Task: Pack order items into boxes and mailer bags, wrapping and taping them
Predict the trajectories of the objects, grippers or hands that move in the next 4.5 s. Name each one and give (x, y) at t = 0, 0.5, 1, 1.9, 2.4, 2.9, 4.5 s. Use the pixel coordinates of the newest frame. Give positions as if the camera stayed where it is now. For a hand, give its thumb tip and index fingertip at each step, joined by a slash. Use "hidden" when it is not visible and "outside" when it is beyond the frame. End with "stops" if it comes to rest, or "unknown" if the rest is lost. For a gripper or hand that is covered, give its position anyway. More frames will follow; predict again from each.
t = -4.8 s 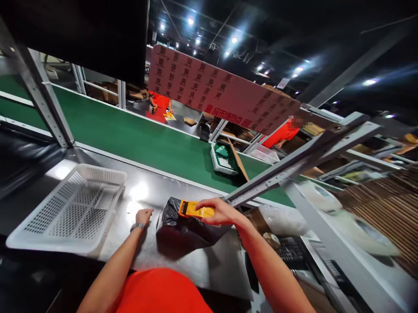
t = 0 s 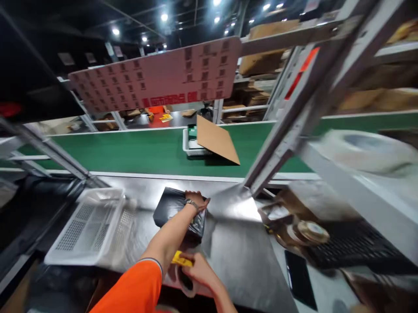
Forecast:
black plastic mailer package: (180, 214) (173, 233) (163, 243) (176, 218) (181, 208) (181, 200) (176, 214)
yellow tape dispenser with clear tape: (185, 268) (190, 268) (197, 268) hidden hidden (211, 222) (222, 290)
left hand: (210, 198)/(199, 197) (166, 208)/(159, 208) (164, 239)/(173, 253) unknown

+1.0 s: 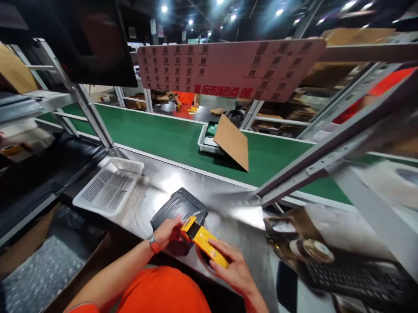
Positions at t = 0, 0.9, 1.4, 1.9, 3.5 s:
black plastic mailer package: (178, 217) (190, 202) (195, 195) (200, 187) (194, 197)
yellow tape dispenser with clear tape: (205, 244) hidden hidden (221, 214) (222, 268)

